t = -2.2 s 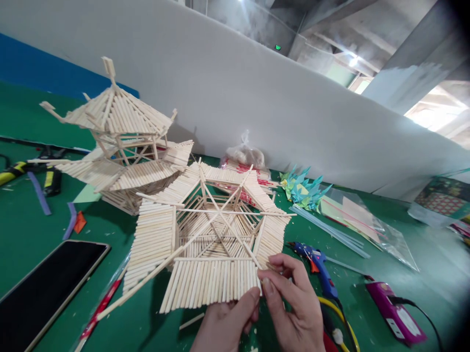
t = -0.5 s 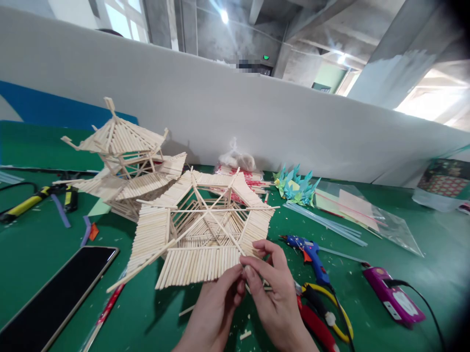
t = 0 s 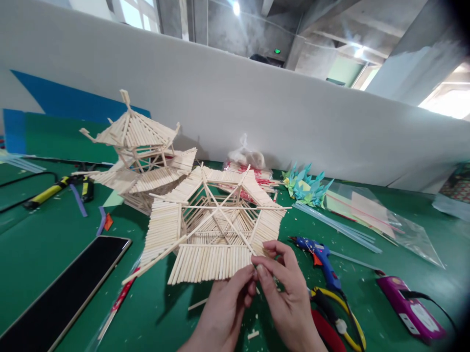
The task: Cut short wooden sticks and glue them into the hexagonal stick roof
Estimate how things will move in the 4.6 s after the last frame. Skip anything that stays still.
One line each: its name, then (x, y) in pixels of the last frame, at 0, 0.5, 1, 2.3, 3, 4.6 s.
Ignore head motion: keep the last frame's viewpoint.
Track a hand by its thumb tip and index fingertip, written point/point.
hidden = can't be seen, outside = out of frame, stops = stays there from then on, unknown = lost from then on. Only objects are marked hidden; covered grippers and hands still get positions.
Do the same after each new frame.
short wooden stick: (254, 271) (252, 267) (253, 269) (262, 296) (253, 297) (246, 330)
left hand: (254, 266)/(256, 274) (251, 269)/(253, 282) (250, 275)/(253, 286) (268, 298)/(268, 308) (258, 300)/(259, 305) (251, 330)/(256, 347)
right hand: (264, 271)/(252, 263) (264, 272)/(254, 262) (268, 277)/(261, 262) (286, 318)/(281, 307) (334, 277)/(337, 268) (270, 262)/(256, 274)

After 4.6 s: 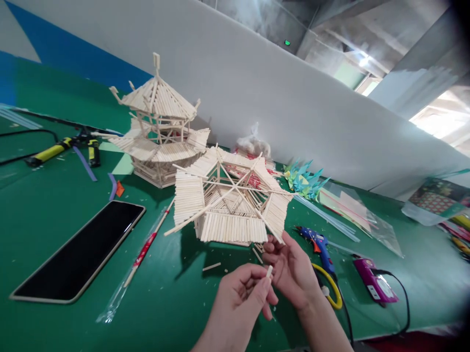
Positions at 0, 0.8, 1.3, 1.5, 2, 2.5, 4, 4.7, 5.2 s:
short wooden stick: (268, 275) (270, 269) (278, 279) (266, 255) (264, 253) (263, 253) (266, 214) (259, 237) (258, 235)
left hand: (273, 274)/(277, 286) (276, 270)/(277, 279) (265, 276)/(277, 271) (254, 253)/(267, 252) (252, 251)/(264, 250) (251, 253)/(264, 250) (256, 224)/(271, 215) (248, 248)/(258, 232) (249, 248)/(258, 230)
right hand: (281, 232)/(269, 240) (287, 234)/(271, 240) (335, 243)/(336, 242) (332, 245)/(335, 243) (324, 249)/(326, 247) (321, 247)/(323, 246) (274, 223)/(249, 224) (249, 231)/(248, 224) (248, 230)/(247, 221)

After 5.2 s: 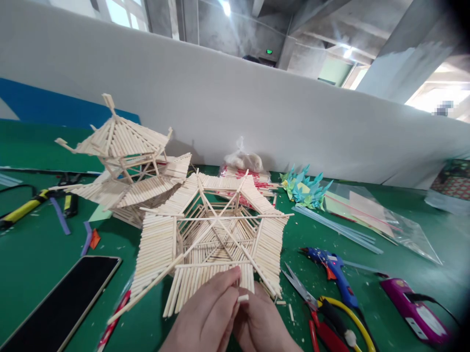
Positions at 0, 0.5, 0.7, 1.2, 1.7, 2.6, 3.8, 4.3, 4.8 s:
short wooden stick: (242, 298) (242, 297) (242, 298) (242, 297) (243, 297) (233, 296) (226, 296) stops
left hand: (231, 322)/(241, 290) (228, 321)/(240, 289) (229, 321)/(240, 290) (230, 319)/(240, 291) (229, 318)/(240, 290) (219, 314)/(229, 289) (213, 309)/(226, 290) (213, 310)/(226, 285) (214, 311)/(225, 286)
right hand: (228, 292)/(228, 276) (227, 292)/(228, 280) (228, 293)/(231, 285) (229, 291)/(227, 275) (229, 290)/(228, 283) (223, 292)/(221, 266) (220, 292)/(216, 265) stops

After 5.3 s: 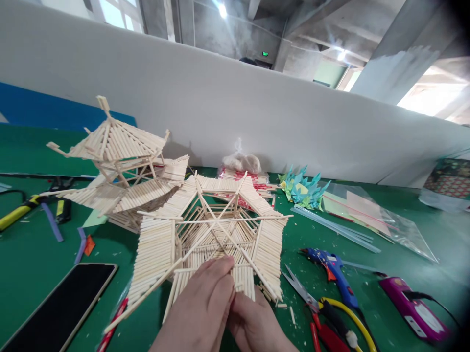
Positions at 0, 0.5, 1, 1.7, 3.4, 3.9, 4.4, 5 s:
short wooden stick: (232, 295) (236, 290) (240, 286) (239, 288) hidden hidden hidden (232, 289)
right hand: (223, 298)/(221, 266) (222, 300)/(222, 270) (222, 298)/(223, 267) (224, 293)/(222, 270) (244, 293)/(234, 281) (243, 294)/(234, 281) (244, 294)/(233, 278) (243, 293)/(234, 272)

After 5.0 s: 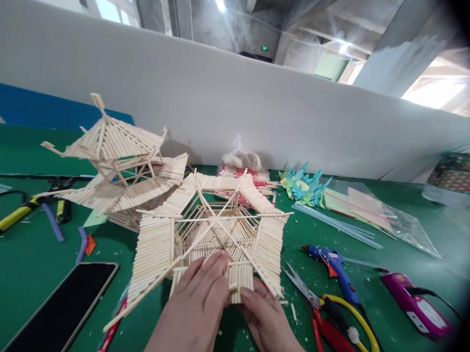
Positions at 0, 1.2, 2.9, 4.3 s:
short wooden stick: (232, 287) (233, 288) outside hidden
left hand: (213, 297)/(231, 280) (213, 298)/(231, 282) outside (250, 271)/(257, 259)
right hand: (243, 292)/(234, 270) (244, 293)/(237, 268) (347, 321)/(333, 298) (256, 295)/(261, 261)

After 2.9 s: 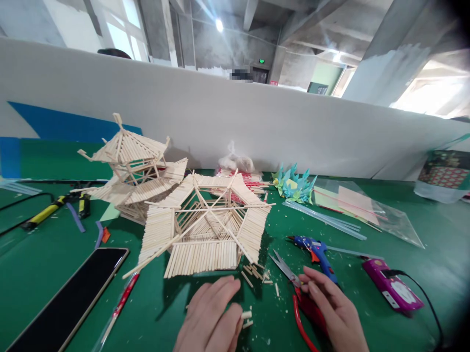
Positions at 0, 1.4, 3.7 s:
left hand: (229, 313)/(242, 307) (230, 244)/(237, 236) unknown
right hand: (309, 285)/(304, 272) (235, 262)/(241, 238) (321, 267)/(323, 259)

